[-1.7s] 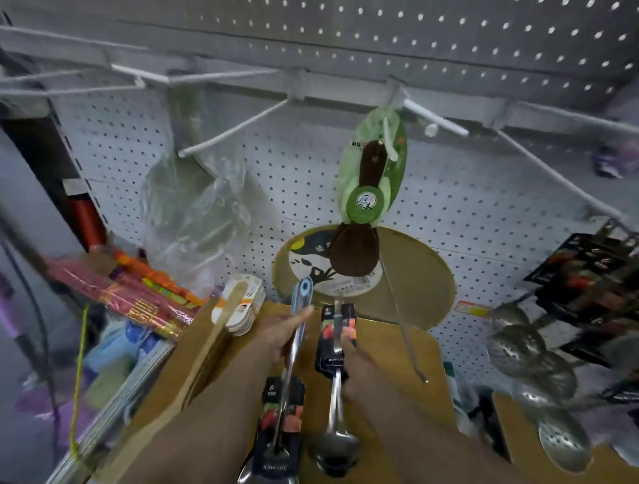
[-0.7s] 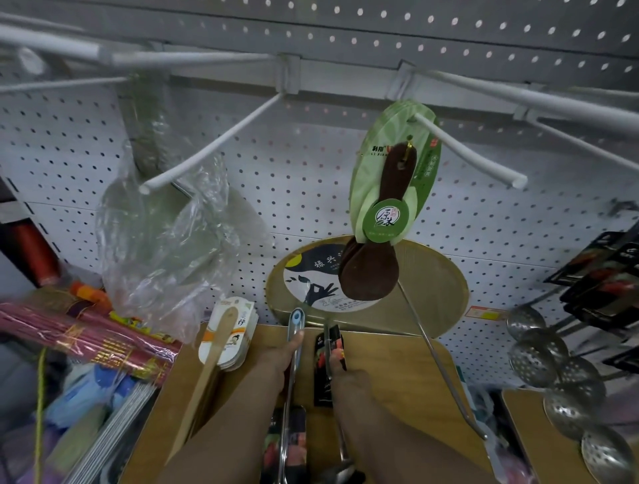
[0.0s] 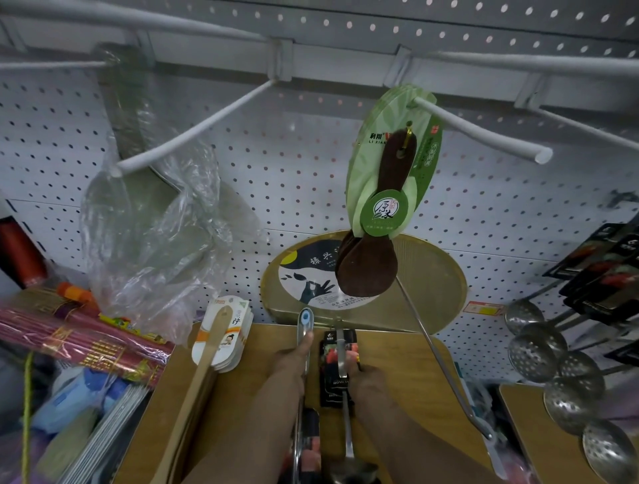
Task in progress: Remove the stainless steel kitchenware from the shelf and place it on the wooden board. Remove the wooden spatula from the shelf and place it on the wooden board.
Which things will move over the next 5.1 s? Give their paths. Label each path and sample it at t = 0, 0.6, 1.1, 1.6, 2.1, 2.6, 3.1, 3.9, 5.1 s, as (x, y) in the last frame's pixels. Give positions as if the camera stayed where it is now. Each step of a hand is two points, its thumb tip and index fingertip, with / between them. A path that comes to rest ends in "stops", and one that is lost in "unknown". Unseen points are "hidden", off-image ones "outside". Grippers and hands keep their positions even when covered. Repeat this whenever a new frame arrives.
steel spatulas with blue-tipped handles: (301, 411) (321, 428) (317, 454) (328, 465) (328, 465) hidden hidden hidden hidden
steel ladles with black cards: (345, 399) (367, 409) (368, 408) (368, 408) (368, 408) hidden hidden hidden hidden
left hand: (317, 331)/(312, 354) (331, 333)/(325, 359) (329, 330)/(322, 370) (509, 418)/(452, 414) outside outside outside outside outside
right hand: (348, 352)/(340, 378) (370, 353)/(362, 385) (402, 360)/(398, 383) (567, 451)/(555, 473) outside outside outside outside outside

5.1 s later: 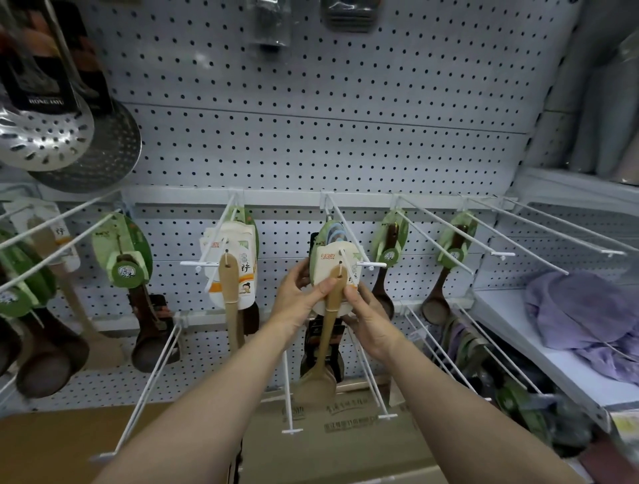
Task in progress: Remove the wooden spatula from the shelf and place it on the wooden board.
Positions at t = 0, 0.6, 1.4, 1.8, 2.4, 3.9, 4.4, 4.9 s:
wooden spatulas with white cards: (327, 324) (333, 338) (343, 388) (350, 402) (342, 393) (337, 421) (335, 416) (338, 423)
steel spatulas with blue-tipped handles: (313, 339) (316, 348) (323, 388) (328, 403) (321, 389) (318, 435) (314, 430) (319, 430)
left hand: (339, 281)/(316, 260) (344, 297)/(329, 278) (360, 311)/(335, 294) (365, 300)/(342, 288) (361, 321)/(335, 298) (362, 358)/(336, 323) (364, 360)/(334, 322) (367, 375)/(337, 330)
right hand: (337, 290)/(339, 279) (328, 313)/(326, 301) (348, 327)/(330, 325) (348, 360)/(335, 344) (342, 372)/(332, 351) (341, 419)/(331, 384) (336, 416)/(330, 385) (342, 429)/(335, 395)

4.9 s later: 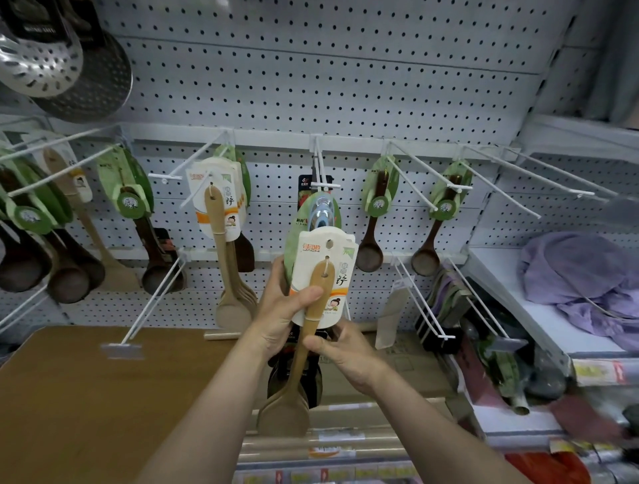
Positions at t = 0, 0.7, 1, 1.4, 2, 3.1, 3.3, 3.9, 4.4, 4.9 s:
wooden spatulas with white cards: (305, 339) (309, 343) (319, 323) (343, 331) outside outside outside outside outside outside
steel spatulas with blue-tipped handles: (290, 344) (287, 358) (297, 346) (322, 361) outside hidden outside outside outside outside
left hand: (323, 294)/(307, 259) (340, 309)/(321, 255) (350, 277)/(327, 231) (376, 270)/(351, 229) (281, 299)/(277, 283) outside outside outside outside outside
right hand: (299, 337)/(303, 316) (305, 341)/(309, 317) (320, 316)/(321, 290) (341, 321)/(340, 294) (289, 419)/(279, 386) unknown

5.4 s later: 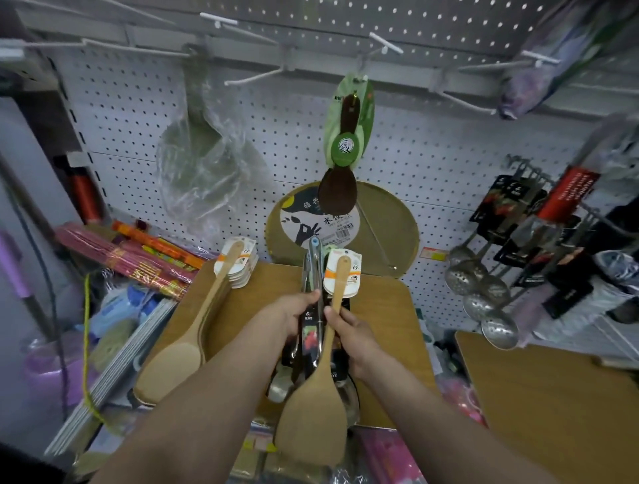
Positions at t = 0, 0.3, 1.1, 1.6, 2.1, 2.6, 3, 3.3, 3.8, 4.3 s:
wooden spatulas with white cards: (324, 359) (323, 351) (278, 331) (266, 331) (267, 317) (263, 325) (221, 335) (204, 329) (219, 320) (224, 320)
steel spatulas with blue-tipped handles: (310, 334) (307, 327) (269, 310) (261, 315) (254, 322) (253, 330) (261, 317) stops
left hand: (326, 295)/(326, 306) (324, 290)/(324, 303) (288, 276)/(285, 288) (278, 284)/(277, 295) (269, 291)/(263, 300) (268, 267)/(263, 283) (253, 270)/(249, 272) (230, 268)/(223, 272) (234, 265)/(232, 274) (232, 261)/(232, 274)
right hand: (324, 309)/(320, 308) (324, 303)/(319, 303) (288, 288)/(280, 292) (277, 293)/(269, 297) (282, 284)/(274, 289) (273, 287)/(267, 288) (233, 292)/(221, 302) (210, 324)/(203, 320) (225, 312)/(217, 313) (248, 285)/(232, 309)

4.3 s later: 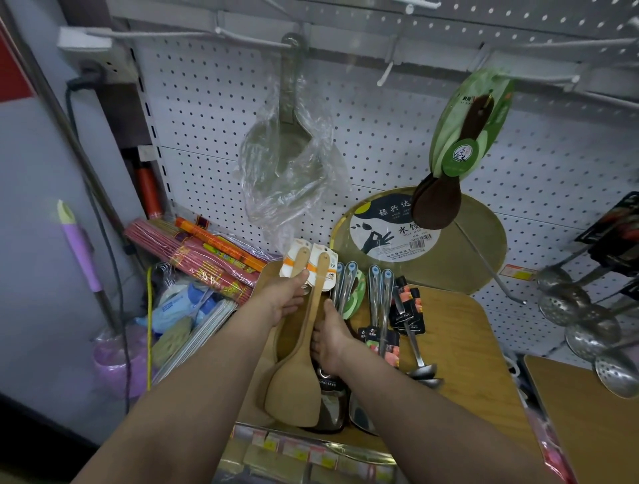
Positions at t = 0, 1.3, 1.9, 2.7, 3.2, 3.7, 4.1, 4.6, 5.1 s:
left hand: (309, 271)/(303, 283) (490, 340)/(473, 333) outside outside outside outside outside outside outside
right hand: (325, 298)/(303, 321) (518, 351)/(502, 346) outside outside outside outside outside outside outside

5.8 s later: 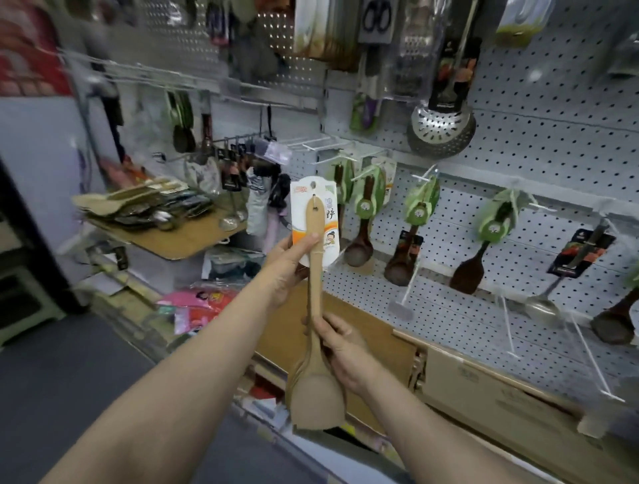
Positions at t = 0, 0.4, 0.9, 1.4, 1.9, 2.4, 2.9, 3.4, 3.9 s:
wooden spatulas with white cards: (135, 198) (135, 198) (135, 198) (135, 198) (135, 198) (135, 198) (135, 198) (126, 195) (121, 197)
stack of wooden spatulas with white cards: (316, 304) (157, 254) (88, 238) (82, 211) (106, 204) (124, 198) (136, 206) (133, 201) (132, 199)
left hand: (322, 236)/(318, 233) (150, 207)/(157, 209) (89, 193)/(93, 202) (96, 176)/(97, 183) (129, 181)/(123, 184) (146, 179)/(142, 181) (159, 185)/(163, 195) (153, 180)/(154, 184) (147, 164)/(157, 182)
right hand: (311, 321)/(306, 318) (144, 265)/(143, 261) (73, 229)/(75, 234) (70, 190)/(70, 198) (101, 185)/(102, 194) (120, 183)/(121, 188) (129, 183)/(129, 190) (141, 181)/(131, 185) (145, 179)/(152, 196)

